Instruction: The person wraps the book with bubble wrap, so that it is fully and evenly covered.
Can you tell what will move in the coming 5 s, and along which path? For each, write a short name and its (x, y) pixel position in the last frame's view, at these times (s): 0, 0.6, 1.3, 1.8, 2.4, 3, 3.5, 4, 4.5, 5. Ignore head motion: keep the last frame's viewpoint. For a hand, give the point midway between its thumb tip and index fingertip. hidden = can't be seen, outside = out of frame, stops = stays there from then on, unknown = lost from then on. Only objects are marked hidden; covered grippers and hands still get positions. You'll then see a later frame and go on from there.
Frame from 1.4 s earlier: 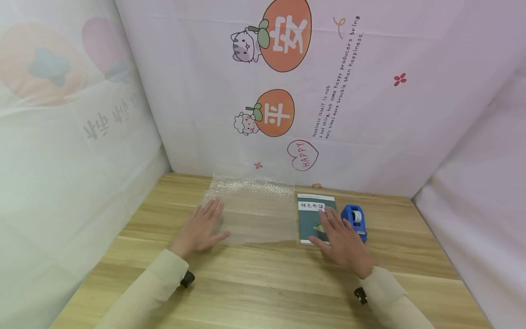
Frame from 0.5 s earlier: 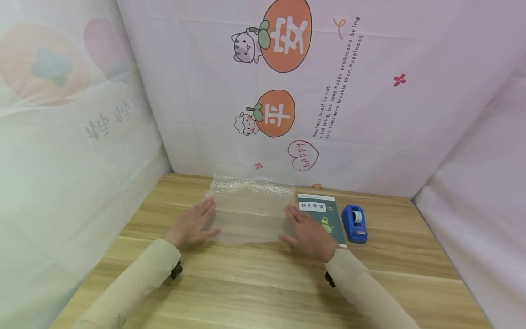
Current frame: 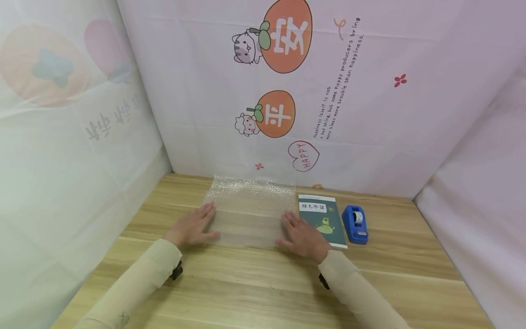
left hand: (221, 220) (222, 223) (224, 225) (227, 228) (234, 233) (243, 234) (237, 230) (229, 219) (228, 222) (225, 224)

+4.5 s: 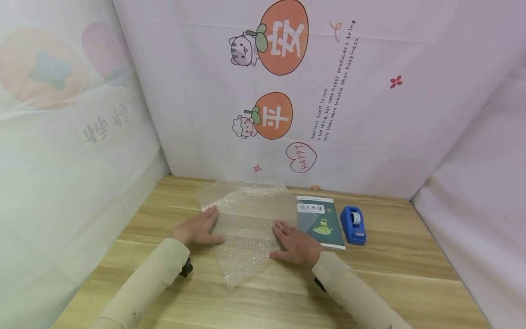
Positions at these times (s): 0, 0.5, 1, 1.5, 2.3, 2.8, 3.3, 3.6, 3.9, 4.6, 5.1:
left hand: (226, 223) (223, 226) (222, 225) (224, 224) (241, 218) (273, 216) (296, 225) (301, 228) (303, 230) (306, 231) (307, 232)
right hand: (277, 239) (278, 237) (275, 237) (274, 237) (301, 226) (326, 222) (342, 227) (345, 233) (347, 232) (344, 235) (345, 236)

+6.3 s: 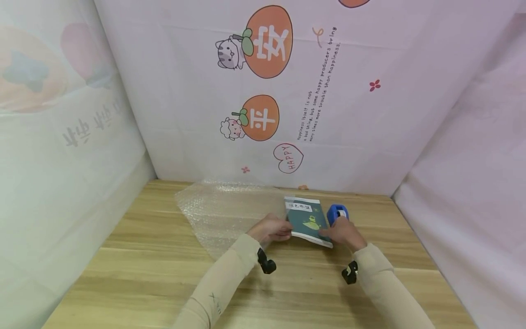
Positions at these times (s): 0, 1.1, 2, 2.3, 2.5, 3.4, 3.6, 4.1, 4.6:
green book: (307, 220) (309, 217) (319, 211) (315, 204) (309, 201) (265, 195) (255, 197) (241, 203) (238, 208)
left hand: (298, 229) (297, 228) (306, 222) (302, 217) (295, 214) (252, 212) (241, 214) (227, 220) (225, 223)
right hand: (330, 235) (332, 231) (341, 221) (337, 217) (330, 213) (287, 207) (276, 208) (263, 215) (259, 218)

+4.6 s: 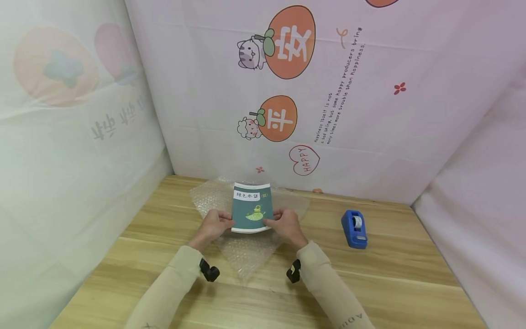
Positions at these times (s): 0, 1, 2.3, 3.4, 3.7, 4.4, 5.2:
clear bubble wrap sheet: (249, 234) (249, 234) (249, 234) (254, 226) (255, 225) (269, 229) (280, 230)
green book: (252, 207) (251, 211) (250, 212) (250, 212) (255, 214) (270, 217) (280, 219)

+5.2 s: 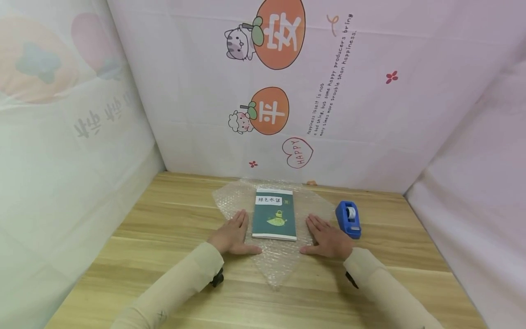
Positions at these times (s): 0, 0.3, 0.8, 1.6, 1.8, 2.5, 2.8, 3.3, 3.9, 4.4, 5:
right hand: (309, 234) (310, 234) (325, 221) (344, 217) (344, 218) (341, 220) (335, 218) (329, 213) (323, 208) (313, 204) (293, 213)

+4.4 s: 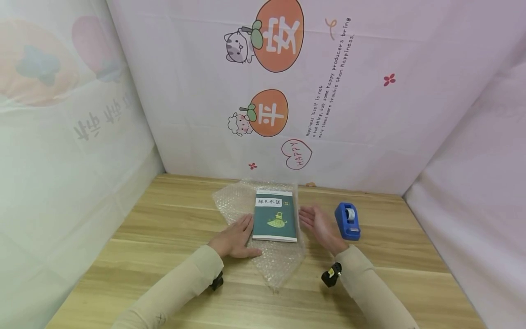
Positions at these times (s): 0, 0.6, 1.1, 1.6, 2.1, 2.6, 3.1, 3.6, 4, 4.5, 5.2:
right hand: (313, 205) (293, 214) (288, 225) (284, 232) (284, 232) unknown

